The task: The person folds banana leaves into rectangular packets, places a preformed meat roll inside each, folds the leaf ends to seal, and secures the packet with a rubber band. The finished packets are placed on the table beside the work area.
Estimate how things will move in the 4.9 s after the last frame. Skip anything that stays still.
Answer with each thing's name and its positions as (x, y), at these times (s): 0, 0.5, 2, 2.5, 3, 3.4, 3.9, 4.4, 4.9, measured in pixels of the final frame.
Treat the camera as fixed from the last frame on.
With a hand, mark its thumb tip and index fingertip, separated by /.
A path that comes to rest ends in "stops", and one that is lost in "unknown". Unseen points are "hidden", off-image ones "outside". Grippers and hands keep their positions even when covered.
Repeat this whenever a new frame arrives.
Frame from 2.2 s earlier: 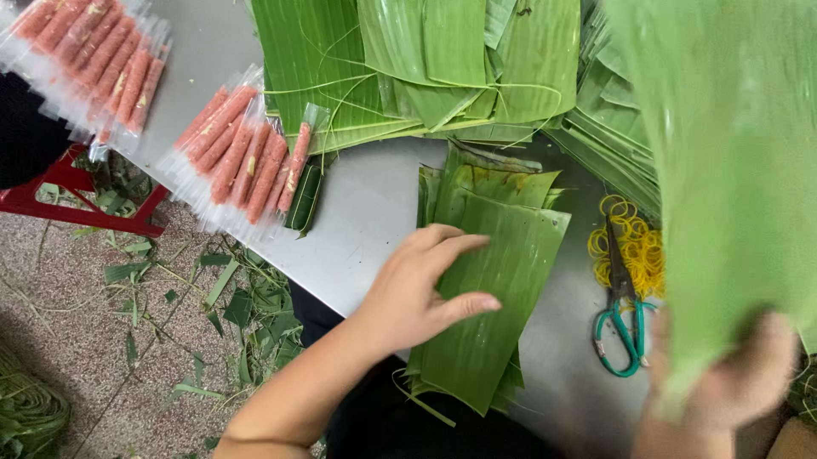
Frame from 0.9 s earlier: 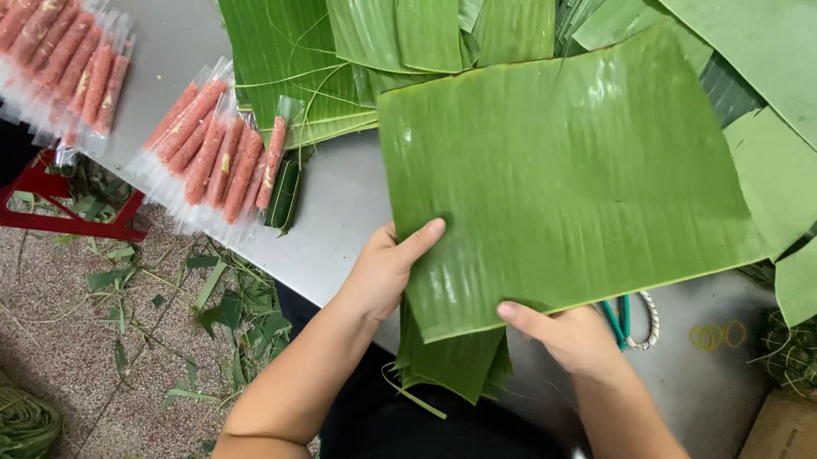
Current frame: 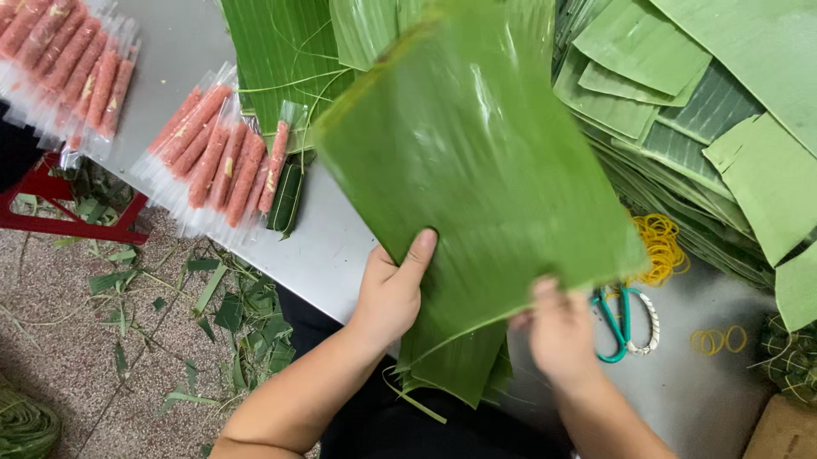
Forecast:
large banana leaf sheet: (479, 172) (66, 215) hidden hidden hidden hidden hidden hidden hidden
stack of cut banana leaves: (457, 363) (457, 363) (408, 297) (446, 251) (331, 210) (432, 244) (451, 272) (400, 307) (401, 329)
teal-handled scissors: (619, 310) (619, 310) (619, 310) (619, 310) (613, 300) (625, 309) (544, 319) (505, 340) (505, 351)
torn banana leaf strip: hidden (741, 129) (481, 39) (481, 39) (481, 39) (481, 39) (481, 39) hidden hidden
left hand: (425, 240)/(448, 232) (83, 202)/(109, 162) (394, 249)/(424, 226) (445, 286)/(451, 257) (376, 233)/(366, 213) (407, 258)/(413, 233) (386, 296)/(402, 241) (388, 315)/(399, 286) (406, 325)/(415, 296)
right hand: (530, 277)/(514, 277) (723, 172)/(679, 215) (528, 255)/(524, 229) (460, 281)/(492, 203) (589, 333)/(623, 309) (624, 354)/(651, 326) (524, 380)/(561, 297) (506, 351)/(524, 340) (487, 344)/(487, 317)

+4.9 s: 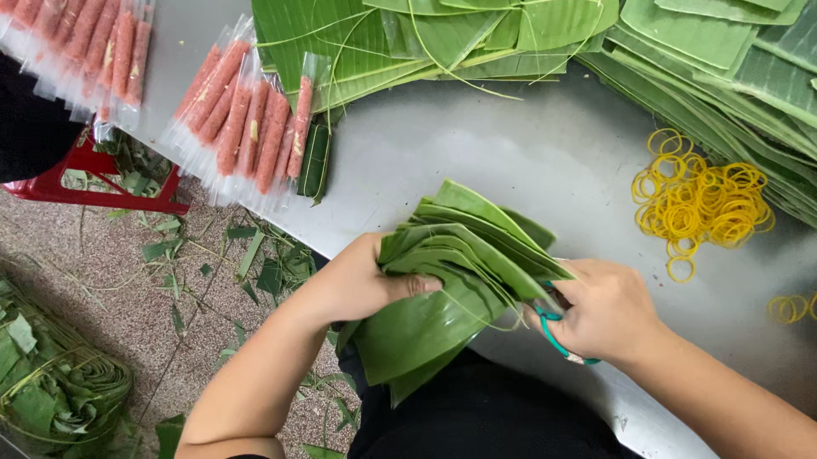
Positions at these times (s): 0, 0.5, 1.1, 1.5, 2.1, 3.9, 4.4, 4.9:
stack of cut banana leaves: (434, 291) (425, 294) (410, 300) (361, 322) (315, 296) (512, 253) stops
teal-handled scissors: (546, 312) (530, 300) (522, 310) (514, 288) (782, 261) stops
left hand: (439, 287)/(448, 257) (442, 281)/(456, 239) (436, 281)/(451, 247) (387, 291)/(395, 270) (280, 266)/(294, 239) (439, 198)/(420, 233) (431, 189)/(438, 155) (361, 114)/(383, 75)
right hand: (525, 305)/(525, 277) (512, 296)/(529, 273) (497, 276)/(508, 258) (515, 313)/(550, 301) (557, 235)/(586, 177) outside (437, 0)/outside (483, 34)/outside

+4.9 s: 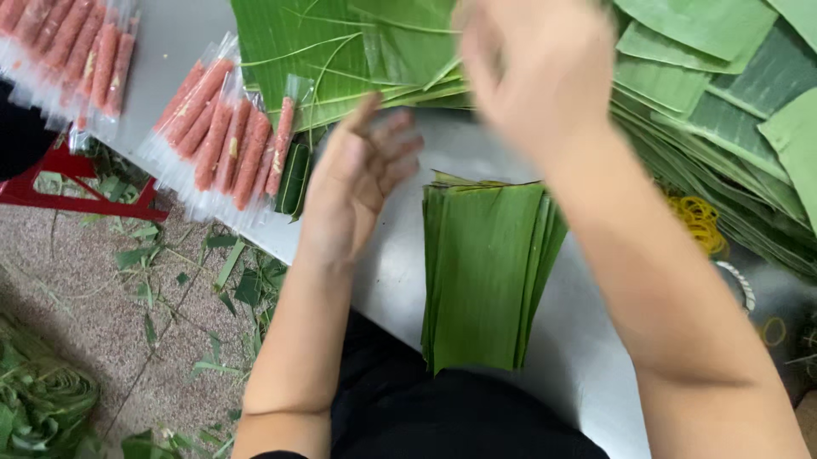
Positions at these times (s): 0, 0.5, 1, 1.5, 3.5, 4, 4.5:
banana leaf wrapper (packet): hidden (341, 88) (323, 89) (314, 109) (477, 158) (146, 201) (512, 298)
left hand: (351, 141)/(373, 107) (352, 87)/(376, 75) (334, 95)/(337, 67) (321, 135)/(334, 123) (454, 186)/(483, 160) (111, 186)/(105, 131) (435, 312)/(451, 310)
right hand: (466, 80)/(444, 49) (572, 209)/(555, 214) (689, 306)/(746, 214) (472, 96)/(494, 4) (517, 303)/(519, 317) (708, 295)/(653, 310) (486, 292)/(482, 264)

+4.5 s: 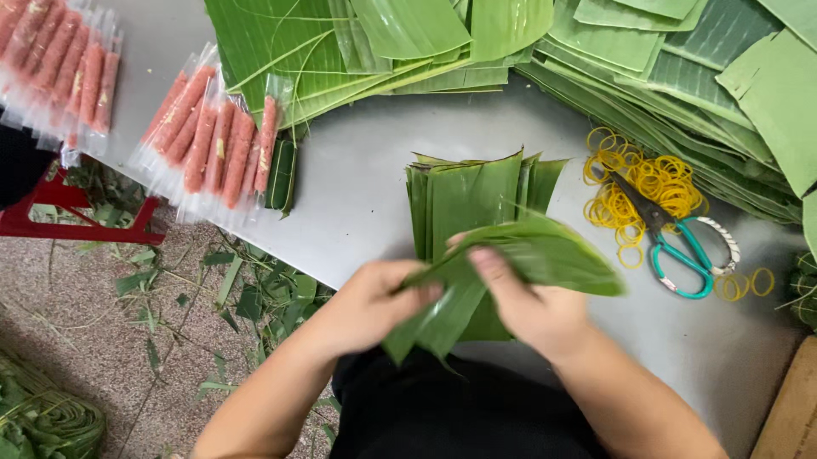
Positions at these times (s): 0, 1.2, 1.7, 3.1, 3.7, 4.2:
banana leaf wrapper (packet): (498, 268) (467, 282) (456, 237) (466, 237) (466, 238) (466, 223)
plastic-wrapped meat roll: (266, 144) (266, 144) (259, 140) (464, 251) hidden hidden
left hand: (427, 293)/(443, 289) (482, 263)/(482, 250) (262, 148)/(244, 134) (451, 277)/(446, 261) (456, 271)/(460, 242) (464, 277)/(464, 259)
right hand: (469, 262)/(463, 236) (494, 256)/(486, 218) (453, 292)/(435, 267) (482, 282)/(489, 265) (483, 276)/(481, 252) (482, 253)/(473, 228)

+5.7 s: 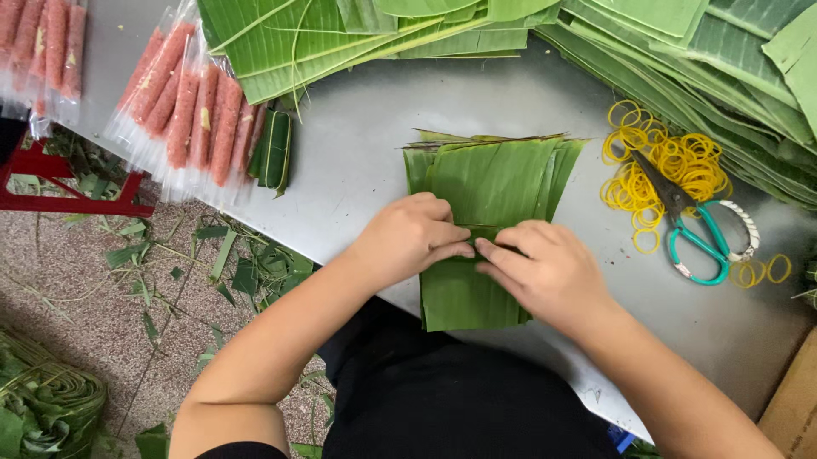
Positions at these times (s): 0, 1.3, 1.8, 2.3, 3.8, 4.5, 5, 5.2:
banana leaf wrapper (packet): (475, 238) (496, 198) (476, 247) (502, 272) (496, 281) (517, 298) (508, 306) (509, 304)
left hand: (467, 259)/(464, 240) (485, 218)/(483, 172) (497, 279)/(488, 235) (488, 318)/(498, 211) (488, 298)/(503, 274) (499, 347)/(519, 241) (509, 351)/(499, 246) (505, 358)/(502, 246)
right hand: (486, 268)/(483, 242) (510, 214)/(512, 169) (506, 270)/(517, 216) (494, 320)/(516, 234) (502, 297)/(495, 253) (545, 255)/(523, 246) (642, 210)/(657, 203) (657, 210)/(669, 207)

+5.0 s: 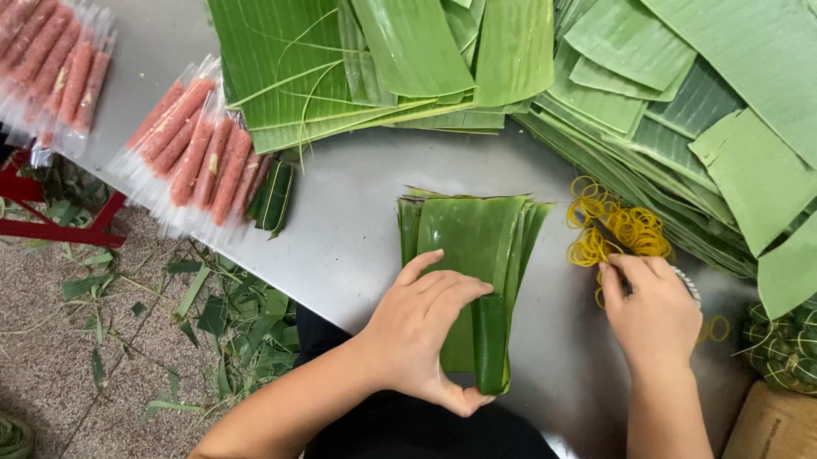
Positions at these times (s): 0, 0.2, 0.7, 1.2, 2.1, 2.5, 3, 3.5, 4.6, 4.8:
banana leaf wrapper (packet): (490, 342) (491, 341) (476, 317) (441, 257) (447, 302) (445, 284) (380, 263) (309, 198) hidden hidden
yellow rubber band: hidden (611, 269) (506, 296) (449, 274) (482, 308) (449, 288) (389, 262) (311, 197) hidden hidden
light green rectangular leaf piece: (516, 48) (516, 48) (516, 48) (516, 48) (516, 48) (516, 48) (516, 48) hidden (322, 191) (307, 180)
glossy green rectangular leaf piece: (411, 46) (411, 46) (411, 46) (411, 46) (411, 46) (411, 46) (411, 46) (411, 46) (402, 40) (345, 76)
left hand: (489, 387)/(483, 287) (486, 394)/(486, 287) (466, 376)/(490, 267) (456, 318)/(438, 214) (464, 347)/(432, 257) (460, 332)/(429, 228) (388, 309)/(374, 215) (361, 267)/(373, 222) (346, 233)/(349, 216) (333, 219)/(353, 204)
right hand: (603, 263)/(615, 257) (615, 263)/(625, 261) (514, 307)/(516, 297) (478, 350)/(482, 347) (472, 322)/(448, 284) (465, 315)/(446, 267) (488, 136)/(494, 151) outside/(489, 3) (431, 36)/(437, 5) (374, 190)/(362, 170)

